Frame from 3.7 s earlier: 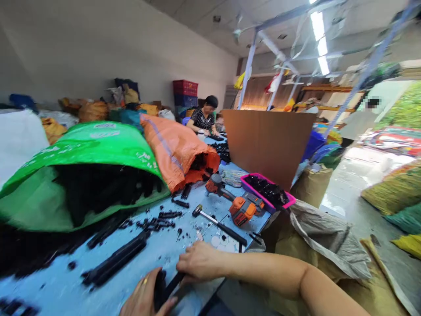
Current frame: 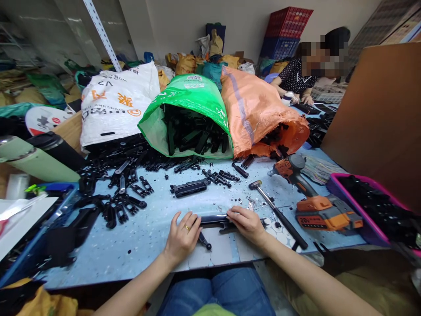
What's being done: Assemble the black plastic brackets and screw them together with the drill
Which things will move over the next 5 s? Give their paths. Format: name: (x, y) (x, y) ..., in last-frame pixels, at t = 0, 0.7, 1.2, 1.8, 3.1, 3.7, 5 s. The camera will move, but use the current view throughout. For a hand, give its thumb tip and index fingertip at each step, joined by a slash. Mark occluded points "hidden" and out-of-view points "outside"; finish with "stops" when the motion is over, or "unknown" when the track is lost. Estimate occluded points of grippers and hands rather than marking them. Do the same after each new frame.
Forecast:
black plastic bracket body: (213, 219) (214, 219) (215, 282) (193, 191) (188, 195) stops
black plastic channel arm: (232, 227) (232, 225) (231, 275) hidden hidden hidden hidden
black plastic bracket body: hidden hidden hidden hidden (216, 227) (210, 228) (219, 214)
left hand: (198, 227)/(203, 219) (218, 237)/(218, 216) (201, 301)/(216, 287) (200, 193)/(193, 186) (133, 184)/(132, 183) (141, 179)/(133, 177) (203, 216)/(207, 203)
right hand: (232, 218)/(226, 214) (234, 231)/(242, 220) (239, 280)/(221, 275) (222, 151)/(224, 145) (226, 229)/(221, 218) (212, 234)/(206, 220) (217, 222)/(210, 204)

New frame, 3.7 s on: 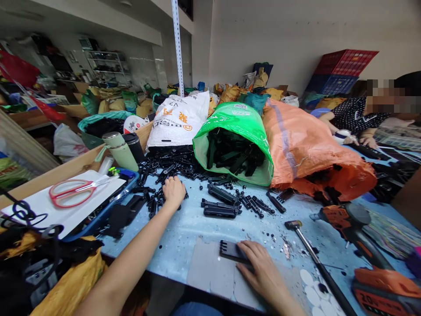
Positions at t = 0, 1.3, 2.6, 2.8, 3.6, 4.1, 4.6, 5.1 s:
black plastic bracket body: (238, 254) (253, 243) (236, 252) (237, 254) (234, 251) (225, 254) (225, 253) (235, 248)
black plastic link with ring end: hidden (236, 231) hidden hidden (221, 278) (221, 273) (221, 269) (221, 265)
black plastic channel arm: hidden hidden hidden hidden (257, 274) (252, 272) (252, 266) (262, 267)
left hand: (183, 183)/(177, 180) (239, 238)/(243, 225) (223, 249)/(241, 243) (227, 246)/(241, 245) (239, 256)/(246, 248) (253, 284)/(247, 253) (251, 275)/(244, 254) (258, 200)/(252, 197)
right hand: (241, 262)/(236, 244) (252, 250)/(245, 228) unknown

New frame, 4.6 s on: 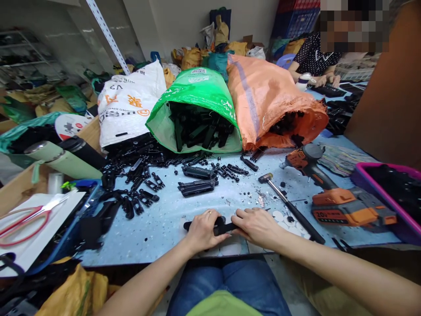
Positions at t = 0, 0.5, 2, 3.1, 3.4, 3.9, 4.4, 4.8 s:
black plastic bracket body: (205, 225) (215, 218) (215, 221) (217, 220) (218, 222) (226, 272) (201, 203) (202, 191)
black plastic channel arm: (228, 227) (239, 224) (233, 233) (240, 230) (237, 227) (243, 270) hidden hidden
left hand: (229, 235)/(221, 220) (228, 169)/(224, 167) (196, 221)/(200, 216) (229, 243)/(224, 217) (228, 240)/(226, 217) (207, 276)/(225, 264) (212, 204)/(212, 191) (197, 188)/(195, 176)
right hand: (235, 231)/(238, 226) (241, 230)/(243, 224) (233, 222)/(232, 223) (237, 234)/(231, 219) (239, 235)/(232, 220) (250, 265)/(235, 258) (220, 156)/(221, 153) (223, 141)/(227, 138)

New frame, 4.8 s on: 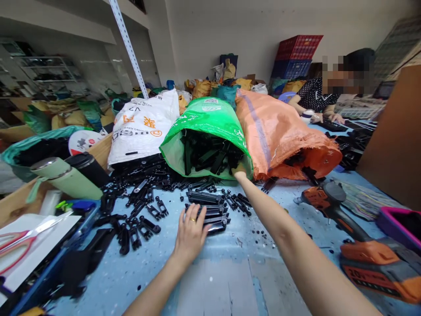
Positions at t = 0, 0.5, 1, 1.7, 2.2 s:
black plastic bracket body: hidden (258, 221) (263, 268) (257, 251) (243, 253)
black plastic link with ring end: hidden hidden hidden (228, 211) (214, 239)
left hand: (207, 224)/(205, 208) (204, 191)/(202, 185) (227, 169)/(226, 168) (228, 207)/(229, 209) (211, 247)/(213, 247)
right hand: (233, 168)/(236, 165) (273, 222)/(264, 216) (277, 286)/(271, 262) (257, 258)/(253, 247) (248, 263)/(247, 238)

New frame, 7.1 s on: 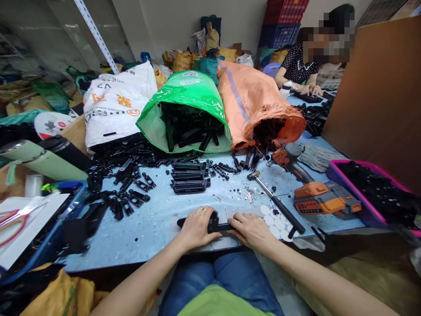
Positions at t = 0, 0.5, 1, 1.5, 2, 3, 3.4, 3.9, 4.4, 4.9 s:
black plastic bracket body: (197, 222) (198, 223) (201, 217) (201, 217) (201, 217) (199, 218) (199, 218) (201, 218) (200, 220) (209, 258)
black plastic channel arm: (226, 227) (224, 225) (224, 223) (224, 223) (224, 223) (224, 223) (224, 223) (229, 218) (226, 222) (239, 254)
thin metal spring: hidden hidden hidden (259, 195) (226, 207) (198, 215) (199, 216) hidden hidden hidden
left hand: (222, 236)/(216, 214) (221, 230)/(216, 216) (251, 200)/(252, 198) (207, 162)/(208, 160) (206, 152)/(202, 149) (180, 219)/(185, 216) (181, 223)/(187, 215) (219, 228)/(214, 211) (218, 233)/(213, 212) (198, 273)/(220, 260)
right hand: (230, 231)/(231, 224) (228, 227)/(230, 222) (277, 188)/(276, 186) (265, 198)/(262, 196) (233, 205)/(231, 206) (217, 213)/(217, 218) (219, 216)/(212, 211) (224, 224)/(216, 209) (225, 228)/(218, 214) (236, 252)/(220, 253)

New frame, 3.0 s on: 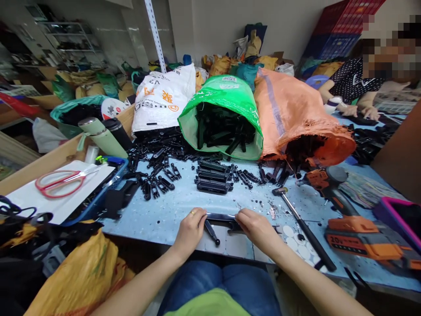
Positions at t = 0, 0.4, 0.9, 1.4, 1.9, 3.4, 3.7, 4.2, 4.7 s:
black plastic bracket body: (220, 219) (220, 219) (221, 219) (221, 221) (245, 261) (210, 196) stops
black plastic channel arm: (237, 230) (237, 230) (244, 228) (240, 230) (258, 268) hidden hidden hidden hidden
black plastic bracket body: hidden hidden hidden hidden hidden (226, 215) (235, 220) (233, 222) (224, 225)
black plastic link with ring end: hidden hidden hidden hidden hidden (197, 197) (214, 210) (220, 207) hidden
left hand: (203, 215)/(208, 213) (202, 218)/(209, 212) (238, 234)/(235, 216) (236, 239)/(234, 217) (236, 272)/(250, 267) (198, 196)/(202, 186) (215, 212)/(217, 200) (221, 210)/(223, 196) (215, 221)/(214, 201)
right hand: (240, 219)/(238, 224) (241, 223)/(235, 215) (243, 232)/(238, 215) (244, 236)/(238, 220) (272, 264)/(250, 260) (230, 219)/(226, 205) (230, 213)/(225, 199) (232, 217)/(228, 198) (256, 184)/(255, 177)

